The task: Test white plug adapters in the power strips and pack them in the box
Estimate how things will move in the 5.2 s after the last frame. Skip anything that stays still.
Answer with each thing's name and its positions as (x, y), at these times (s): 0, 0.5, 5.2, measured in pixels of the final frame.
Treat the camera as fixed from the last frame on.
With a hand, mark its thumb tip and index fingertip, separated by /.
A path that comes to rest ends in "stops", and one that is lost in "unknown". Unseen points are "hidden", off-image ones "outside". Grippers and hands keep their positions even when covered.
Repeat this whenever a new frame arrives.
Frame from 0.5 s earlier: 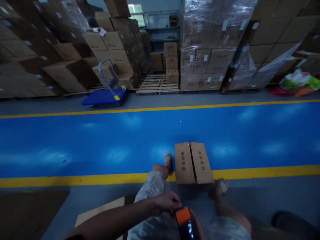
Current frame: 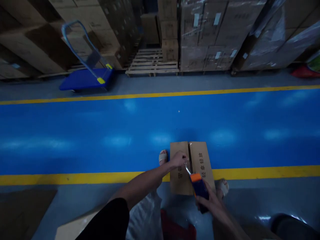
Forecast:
left hand: (189, 167)/(185, 172) (181, 143)/(182, 142) unknown

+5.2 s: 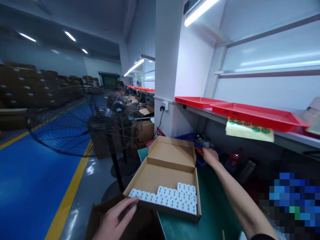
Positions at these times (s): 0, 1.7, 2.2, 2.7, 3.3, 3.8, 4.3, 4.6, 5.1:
orange and blue tape dispenser: (200, 151) (205, 157) (205, 157) (205, 157) hidden hidden hidden hidden hidden
small round green sticker: hidden hidden hidden hidden (231, 121) hidden hidden hidden outside
right hand: (204, 155)/(202, 152) (237, 118)/(238, 123) (240, 109)/(240, 114) (190, 132)/(192, 137) (235, 121)/(234, 122) (238, 115)/(237, 119) unknown

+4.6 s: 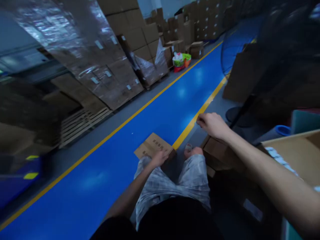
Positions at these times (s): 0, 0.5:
left hand: (169, 157)/(169, 152) (125, 167)/(119, 164)
right hand: (198, 122)/(198, 124) (161, 149)/(164, 153)

